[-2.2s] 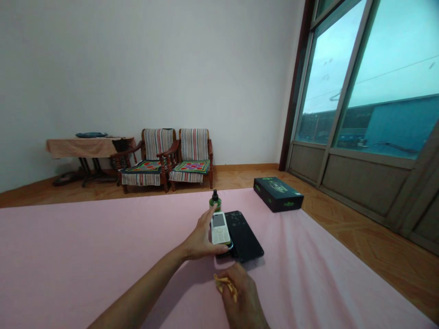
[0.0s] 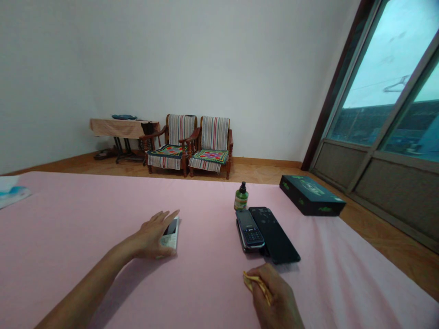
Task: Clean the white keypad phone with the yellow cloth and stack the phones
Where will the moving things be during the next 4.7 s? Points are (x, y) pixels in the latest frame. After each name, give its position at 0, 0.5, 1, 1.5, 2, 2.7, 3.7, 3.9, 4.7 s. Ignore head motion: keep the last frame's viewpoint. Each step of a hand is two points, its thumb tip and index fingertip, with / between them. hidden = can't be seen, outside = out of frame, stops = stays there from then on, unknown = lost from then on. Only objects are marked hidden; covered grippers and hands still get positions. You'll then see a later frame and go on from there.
white keypad phone: (170, 233) (170, 236) (165, 243) stops
black keypad phone: (249, 228) (249, 228) (249, 228) (250, 227) (244, 225) (169, 236) (168, 236) (168, 236) (182, 243)
blue keypad phone: hidden hidden hidden hidden (250, 232) (250, 232) (250, 232) (248, 231) (198, 231)
yellow cloth: (258, 285) (259, 285) (260, 284) (261, 285) (260, 285) (255, 286) (217, 288) stops
left hand: (171, 254)/(178, 213) (167, 257)/(179, 216) (179, 249)/(191, 218) (255, 252)/(246, 209) (250, 260)/(252, 209) (165, 259)/(180, 214) (163, 262)/(171, 210) (164, 258)/(173, 210) (177, 276)/(180, 211)
right hand: (257, 282)/(247, 281) (257, 283)/(246, 281) (255, 282)/(245, 281) (254, 283)/(245, 281) (255, 280)/(246, 279) (256, 280)/(249, 280) (251, 243)/(256, 220) (250, 244)/(252, 227) (204, 240)/(207, 225)

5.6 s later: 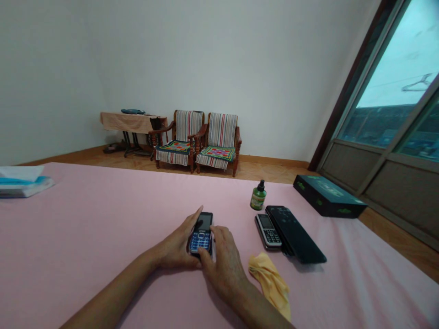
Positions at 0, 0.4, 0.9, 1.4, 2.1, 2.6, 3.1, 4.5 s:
silver and black keypad phone: (268, 230) (268, 230) (263, 227) (260, 228) (207, 225) (202, 229) (202, 229) hidden
small grey touchscreen phone: hidden hidden hidden hidden (267, 233) (267, 233) (261, 224) (202, 223)
left hand: (202, 265)/(202, 207) (202, 264)/(201, 208) (204, 264)/(202, 207) (206, 259)/(203, 206) (204, 257)/(199, 204) (206, 258)/(202, 206) (204, 249)/(200, 206) (204, 250)/(196, 203)
right hand: (206, 248)/(208, 228) (263, 232)/(269, 223) (259, 236)/(269, 221) (260, 233)/(262, 230) (203, 230)/(205, 220) (225, 230)/(224, 220) (259, 237)/(258, 234) (195, 230)/(206, 221)

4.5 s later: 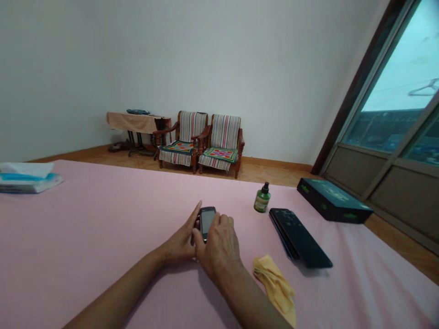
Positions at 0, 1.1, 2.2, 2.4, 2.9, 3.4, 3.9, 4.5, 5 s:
small grey touchscreen phone: (208, 223) (188, 217) (184, 215) stops
black smartphone with scuffed back: (302, 238) (302, 238) (292, 230) (288, 227) (235, 222) (225, 234) (221, 235) (206, 239) (206, 238)
left hand: (208, 250)/(200, 203) (190, 213)/(194, 206) (224, 272)/(235, 259) (227, 276)/(238, 266) (267, 318)/(279, 264) (217, 255)/(222, 255) (193, 217)/(178, 197) (191, 220)/(180, 196) (189, 219)/(178, 194)
right hand: (200, 230)/(210, 221) (193, 224)/(188, 214) (294, 241)/(310, 225) (285, 239)/(304, 218) (238, 236)/(249, 211) (230, 236)/(236, 219) (226, 242)/(230, 223) (217, 250)/(217, 229) (216, 255)/(214, 234)

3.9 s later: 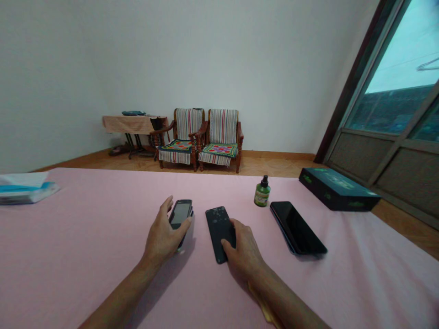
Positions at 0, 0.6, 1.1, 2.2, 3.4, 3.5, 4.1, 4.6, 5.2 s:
black smartphone with scuffed back: (221, 233) (206, 237) (206, 237) (196, 233) (196, 233) (196, 233) hidden hidden hidden
black smartphone: (298, 228) (298, 228) (298, 228) (288, 219) (209, 223) (208, 223) (202, 231) stops
black smartphone: hidden hidden hidden hidden (297, 229) (297, 229) (297, 229) (284, 215) (288, 222)
left hand: (190, 217)/(174, 197) (189, 220)/(175, 196) (186, 219)/(173, 194) (184, 219)/(169, 193) (213, 273)/(210, 286) (214, 273)/(210, 287) (218, 285)/(213, 299) (220, 278)/(210, 294) (216, 273)/(214, 285)
right hand: (226, 240)/(230, 220) (217, 249)/(217, 227) (217, 253)/(214, 233) (289, 229)/(301, 215) (210, 235)/(221, 212) (209, 234)/(221, 212) (216, 248)/(217, 225) (276, 225)/(282, 210) (288, 231)/(306, 212)

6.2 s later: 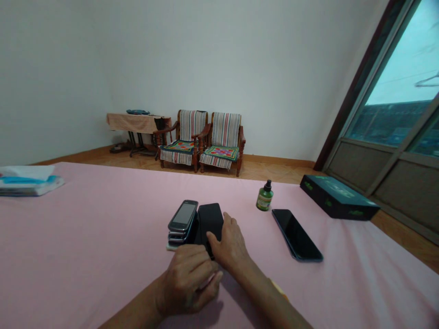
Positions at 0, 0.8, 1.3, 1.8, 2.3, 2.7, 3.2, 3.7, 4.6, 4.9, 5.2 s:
black smartphone with blue edge: (297, 234) (297, 234) (290, 228) (291, 228) (235, 222) (214, 219) (208, 230) stops
black smartphone: hidden hidden hidden hidden (298, 236) (298, 236) (298, 236) (298, 236) (289, 230) (290, 239) (284, 238)
left hand: (216, 273)/(220, 278) (218, 263)/(223, 267) (222, 257)/(225, 261) (219, 257)/(220, 261) (210, 246)/(221, 237) (197, 233)/(207, 226) (191, 228)/(200, 219) (192, 229)/(200, 222) (189, 224)/(196, 218) stops
right hand: (212, 233)/(223, 213) (226, 231)/(218, 220) (289, 241)/(300, 230) (291, 238)/(306, 224) (236, 235)/(247, 211) (212, 229)/(226, 211) (213, 238)/(220, 219) (217, 239)/(216, 221) (288, 243)/(305, 223) (293, 233)/(299, 230) (293, 229)/(286, 236)

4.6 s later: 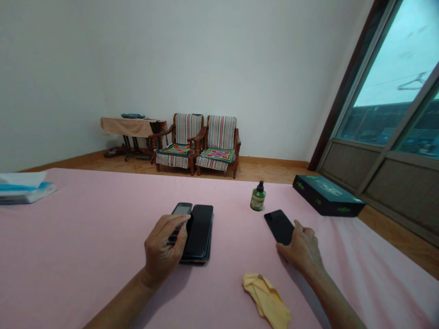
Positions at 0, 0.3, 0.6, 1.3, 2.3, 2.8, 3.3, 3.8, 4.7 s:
black smartphone: (281, 228) (282, 237) (277, 236) (250, 232) (199, 228) stops
yellow cloth: (266, 299) (266, 299) (266, 299) (266, 299) (267, 297) (268, 296) (276, 250) (282, 252) (282, 255)
left hand: (184, 226)/(191, 220) (184, 226)/(191, 220) (184, 226)/(192, 220) (183, 226)/(190, 220) (186, 229)/(194, 223) (203, 257)/(217, 249) (242, 252)/(232, 229) (243, 245)/(240, 253) (244, 247)/(244, 251)
right hand: (282, 241)/(297, 221) (286, 232)/(292, 229) (286, 228)/(280, 235) (257, 222)/(253, 229) (207, 227)/(201, 225) (255, 269)/(254, 269) (248, 239)/(246, 244) (254, 230)/(251, 242) (261, 228)/(257, 238)

